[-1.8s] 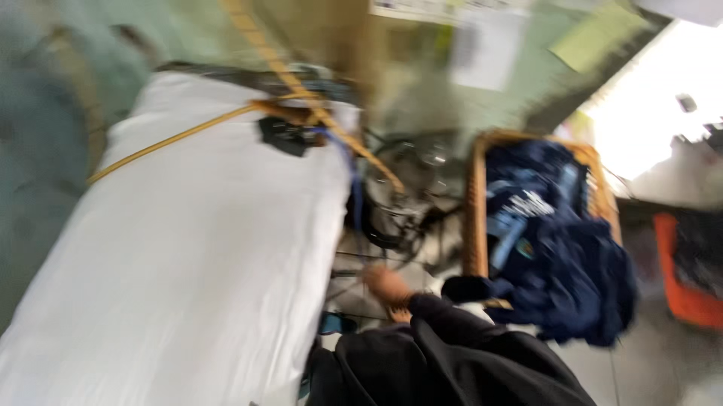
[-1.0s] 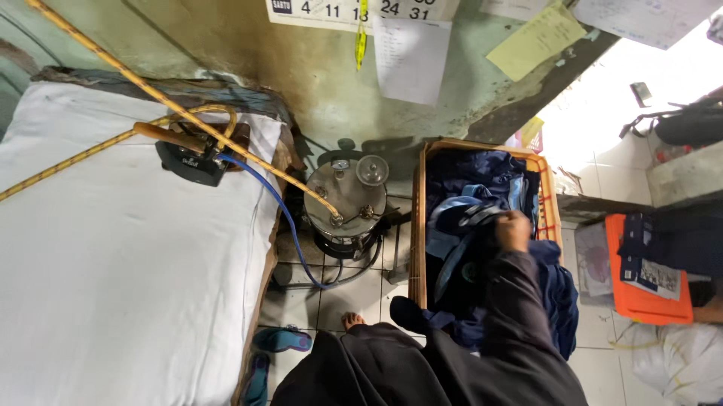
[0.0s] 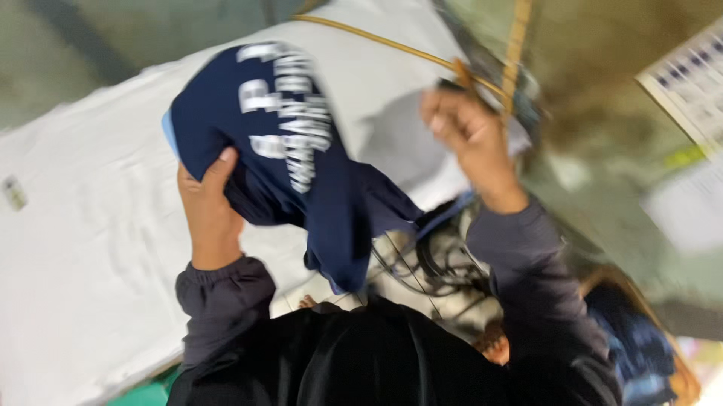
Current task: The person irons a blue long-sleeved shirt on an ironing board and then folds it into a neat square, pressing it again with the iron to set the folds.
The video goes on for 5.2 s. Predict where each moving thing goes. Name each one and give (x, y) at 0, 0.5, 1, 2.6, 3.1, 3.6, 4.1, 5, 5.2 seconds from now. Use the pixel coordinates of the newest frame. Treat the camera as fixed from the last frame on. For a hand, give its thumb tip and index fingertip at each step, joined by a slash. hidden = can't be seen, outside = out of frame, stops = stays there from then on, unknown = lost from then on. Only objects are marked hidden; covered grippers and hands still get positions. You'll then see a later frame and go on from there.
navy long-sleeved shirt with light blue collar: (288, 152) (248, 210) (209, 246) (232, 139) (263, 157) (278, 189) (274, 177) (295, 185) (295, 185)
left hand: (262, 158)/(232, 138) (226, 232)/(225, 229) (135, 315)/(97, 315) outside (257, 245)/(241, 250) (194, 322)/(196, 325) (202, 305)/(188, 307) (193, 314)/(175, 316) (127, 220)/(117, 218)
right hand: (435, 131)/(430, 111) (292, 235)/(294, 223) (308, 211)/(307, 204) (362, 20)/(360, 11) (355, 204)/(362, 205) (392, 233)/(394, 231) (459, 96)/(476, 85) (417, 189)/(421, 194) (385, 118)/(391, 122)

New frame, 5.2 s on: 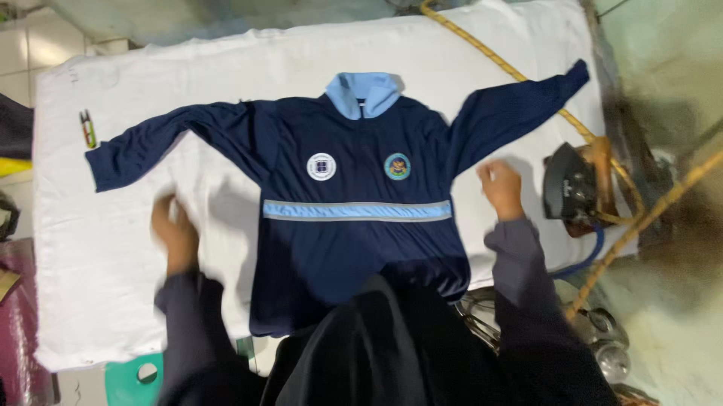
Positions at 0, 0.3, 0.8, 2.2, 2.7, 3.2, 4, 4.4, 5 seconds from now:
left hand: (183, 204)/(175, 199) (237, 123)/(213, 94) (214, 130)/(203, 121) (268, 198)/(258, 194) (263, 202)/(261, 181) (420, 215)/(416, 184) (446, 243)/(446, 202) (289, 203)/(266, 197) (361, 191)/(361, 172)
right hand: (476, 172)/(481, 176) (432, 130)/(453, 108) (452, 118)/(459, 105) (461, 194)/(473, 198) (461, 210)/(464, 196) (455, 212)/(464, 194) (450, 224)/(455, 208) (432, 220)/(446, 192) (429, 225)/(445, 195)

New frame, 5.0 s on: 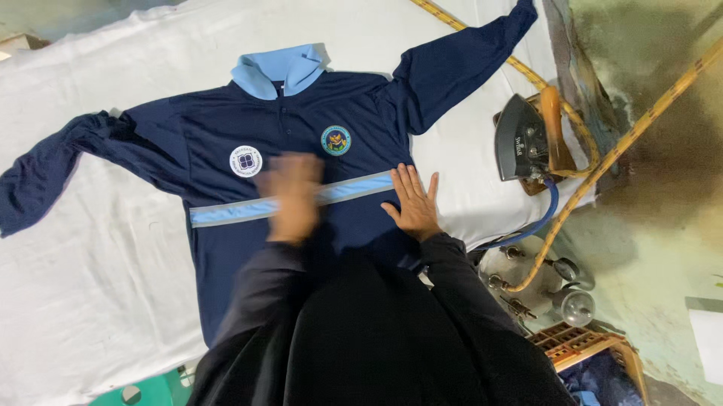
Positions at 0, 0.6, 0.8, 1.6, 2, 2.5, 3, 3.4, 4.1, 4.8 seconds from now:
navy long-sleeved shirt with light blue collar: (311, 197) (311, 197) (311, 197) (311, 197) (301, 200) (296, 204) (298, 196) (298, 196) (298, 196) (289, 197)
steam iron with wooden handle: (526, 138) (526, 133) (525, 137) (414, 195) (364, 195) (293, 211) (220, 223) (206, 220) (422, 176) (527, 148)
left hand: (297, 183)/(291, 164) (394, 218)/(389, 179) (392, 217)/(388, 179) (244, 196)/(215, 186) (195, 209)/(182, 218) (187, 210)/(185, 214) (165, 224)/(151, 222) (77, 230)/(95, 209) (182, 216)/(165, 206) (170, 241)/(172, 247)
right hand: (381, 205)/(392, 170) (523, 154)/(558, 134) (536, 135)/(562, 115) (430, 198)/(420, 177) (378, 200)/(367, 184) (304, 211)/(292, 195) (229, 221)/(213, 203) (210, 214)/(201, 206) (437, 182)/(439, 173) (530, 145)/(598, 119)

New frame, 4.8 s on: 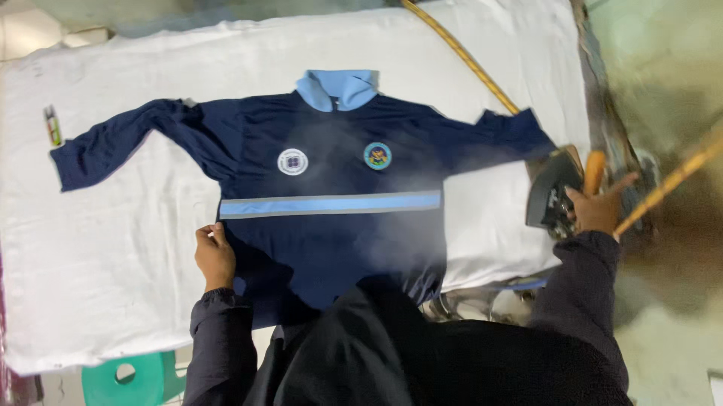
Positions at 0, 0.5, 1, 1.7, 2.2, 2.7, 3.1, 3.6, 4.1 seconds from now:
navy long-sleeved shirt with light blue collar: (330, 203) (315, 256) (327, 234) (333, 224) (326, 220) (329, 235) (324, 237) (326, 227) (327, 238)
left hand: (216, 224)/(215, 230) (188, 313)/(183, 319) (245, 242)/(225, 211) (285, 147)/(276, 163) (284, 182)/(263, 158) (335, 162)/(334, 162) (277, 179)/(269, 199) (295, 201)/(301, 201) (283, 186)/(276, 176)
right hand: (567, 189)/(637, 174) (572, 178)/(626, 163) (513, 116)/(522, 112) (388, 151)/(391, 152) (343, 180)/(348, 171) (354, 212)/(358, 197) (338, 207)/(338, 203) (306, 246)/(301, 245) (352, 199)/(362, 183)

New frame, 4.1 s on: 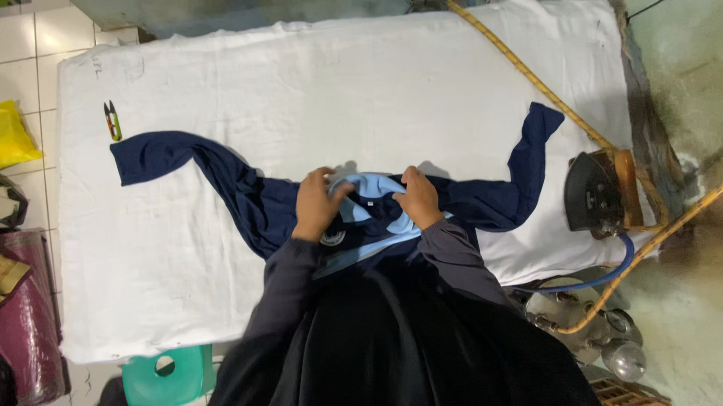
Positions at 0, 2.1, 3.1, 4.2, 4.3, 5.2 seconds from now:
navy long-sleeved shirt with light blue collar: (367, 235) (409, 178) (525, 112) (397, 154) (386, 150) (382, 161)
left hand: (332, 182)/(325, 172) (45, 145)/(35, 155) unknown

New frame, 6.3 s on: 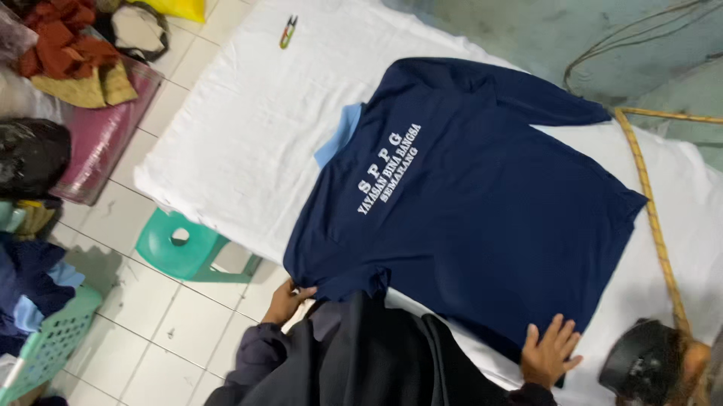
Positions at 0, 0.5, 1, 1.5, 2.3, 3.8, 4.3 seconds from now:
navy long-sleeved shirt with light blue collar: (463, 209) (457, 204) (466, 201) (454, 194) (452, 201) (460, 195) (460, 195)
left hand: (306, 285)/(292, 274) (290, 145)/(287, 132) (339, 111)/(330, 116) (382, 84)/(368, 92) (379, 73)/(373, 77) (464, 101)/(472, 86) (376, 184)/(370, 153)
right hand: (532, 318)/(561, 310) (521, 266)/(539, 255) (514, 250)/(534, 238) (521, 100)/(560, 80) (597, 209)/(590, 203) (602, 188)/(630, 177) (552, 288)/(580, 280)

